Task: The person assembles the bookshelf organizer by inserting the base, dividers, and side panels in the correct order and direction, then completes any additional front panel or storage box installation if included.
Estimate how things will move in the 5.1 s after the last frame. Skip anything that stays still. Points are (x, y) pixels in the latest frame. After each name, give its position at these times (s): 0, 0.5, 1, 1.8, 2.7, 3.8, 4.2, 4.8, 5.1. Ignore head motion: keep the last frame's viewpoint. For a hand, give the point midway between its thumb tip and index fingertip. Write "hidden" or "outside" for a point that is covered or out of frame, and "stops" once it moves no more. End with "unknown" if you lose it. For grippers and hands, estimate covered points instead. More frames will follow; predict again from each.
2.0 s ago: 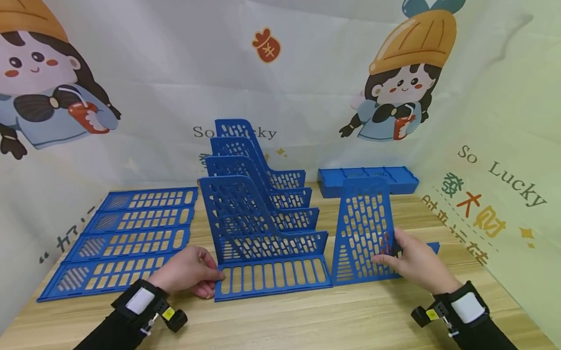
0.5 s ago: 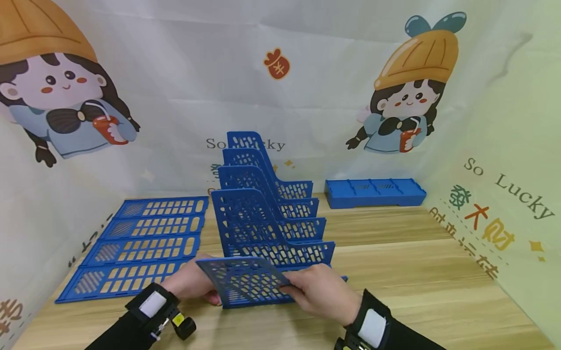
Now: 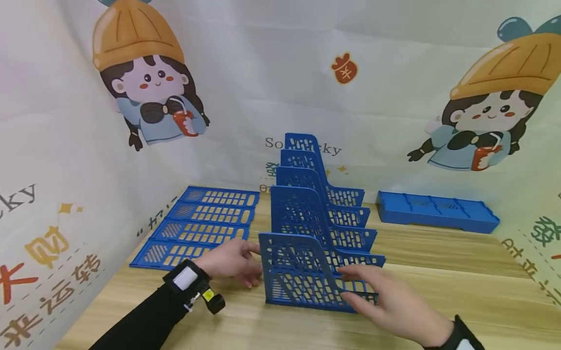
blue L-shaped side panel: (304, 276) (303, 278) (303, 278) (304, 280) (381, 299) (428, 307) (456, 322) (478, 346) (478, 346)
blue file rack with dividers: (317, 219) (317, 219) (317, 221) (322, 218) (372, 219) (402, 232) (420, 236) (432, 241) (432, 241)
flat blue slotted panel: (203, 226) (209, 228) (208, 227) (205, 227) (211, 229) (232, 245) (247, 260) (251, 265) (249, 265)
left hand: (258, 254) (188, 218) (184, 228) (180, 230) (195, 227) (247, 249) (265, 262) (265, 267) (273, 252)
right hand: (327, 275) (382, 260) (362, 263) (383, 242) (418, 211) (438, 212) (467, 220) (471, 200) (404, 146)

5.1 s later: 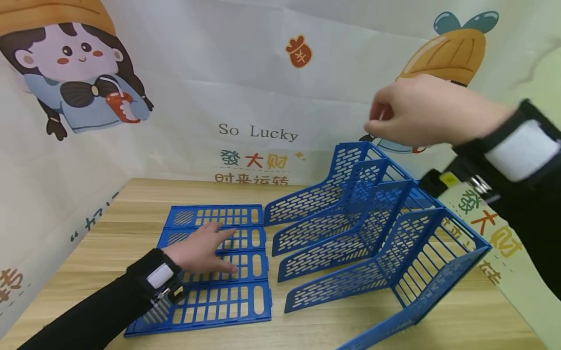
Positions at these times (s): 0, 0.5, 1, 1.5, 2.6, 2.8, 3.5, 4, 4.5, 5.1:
blue L-shaped side panel: (417, 308) (417, 308) (430, 298) (440, 291) (444, 280) (444, 280) (440, 281) (439, 281) (431, 290) (433, 285)
blue file rack with dividers: (377, 227) (377, 227) (381, 223) (384, 220) (386, 219) (385, 219) (381, 220) (379, 220) (370, 223) (370, 223)
flat blue slotted panel: (209, 261) (209, 261) (204, 269) (203, 271) (205, 272) (205, 272) (205, 272) (205, 272) (205, 272) hidden
left hand: (234, 244) (247, 237) (242, 248) (241, 250) unknown
right hand: (356, 132) (289, 170) unknown

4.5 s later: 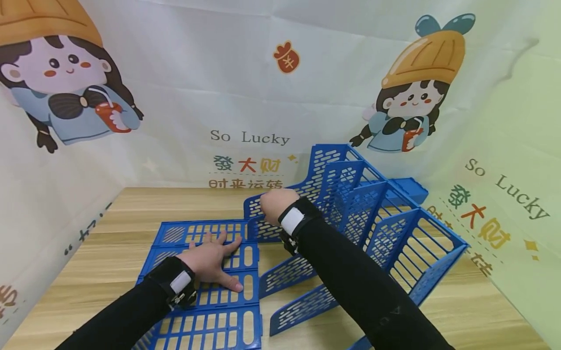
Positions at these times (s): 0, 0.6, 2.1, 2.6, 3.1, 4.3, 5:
flat blue slotted panel: (201, 278) hidden hidden (217, 268) stops
right hand: (262, 215) (249, 229) (270, 238) (267, 226) (262, 228) (274, 194) (273, 186)

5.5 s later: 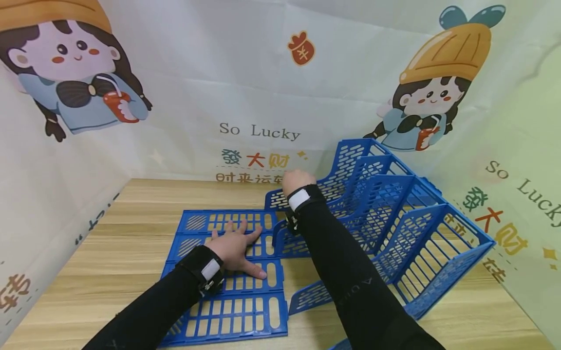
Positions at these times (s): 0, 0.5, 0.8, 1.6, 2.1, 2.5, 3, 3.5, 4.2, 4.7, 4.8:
blue L-shaped side panel: (430, 294) (437, 285) (437, 285) (435, 286) (434, 283) (442, 274) (435, 276) (432, 278) (429, 282) stops
right hand: (280, 183) (276, 188) (272, 222) (273, 209) (280, 208) (273, 224) (278, 227) (278, 231) (297, 288) (302, 290) (303, 289)

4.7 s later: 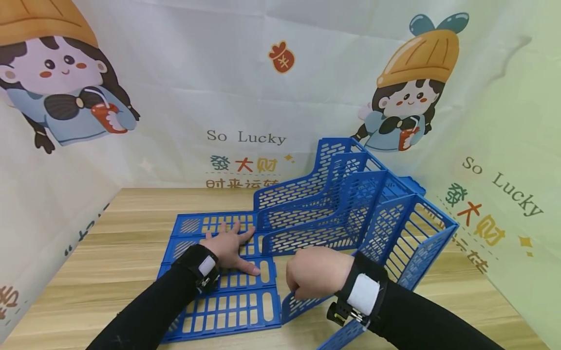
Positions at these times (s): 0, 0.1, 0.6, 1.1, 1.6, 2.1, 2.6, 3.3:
blue L-shaped side panel: (408, 273) (409, 273) (403, 278) (395, 273) (396, 269) (398, 267) (393, 266) (387, 278)
right hand: (291, 289) (291, 288) (279, 260) (266, 253) (264, 227) (259, 221) (250, 247) (284, 300)

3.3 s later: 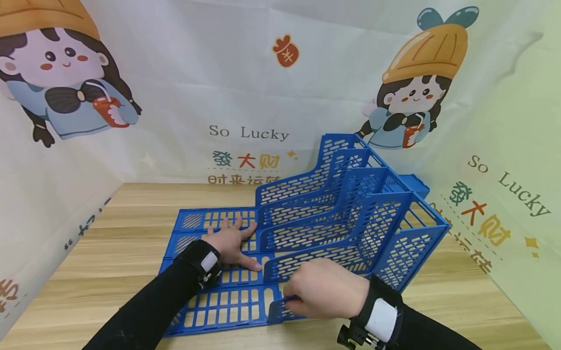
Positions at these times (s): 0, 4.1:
right hand: (286, 298) (276, 222)

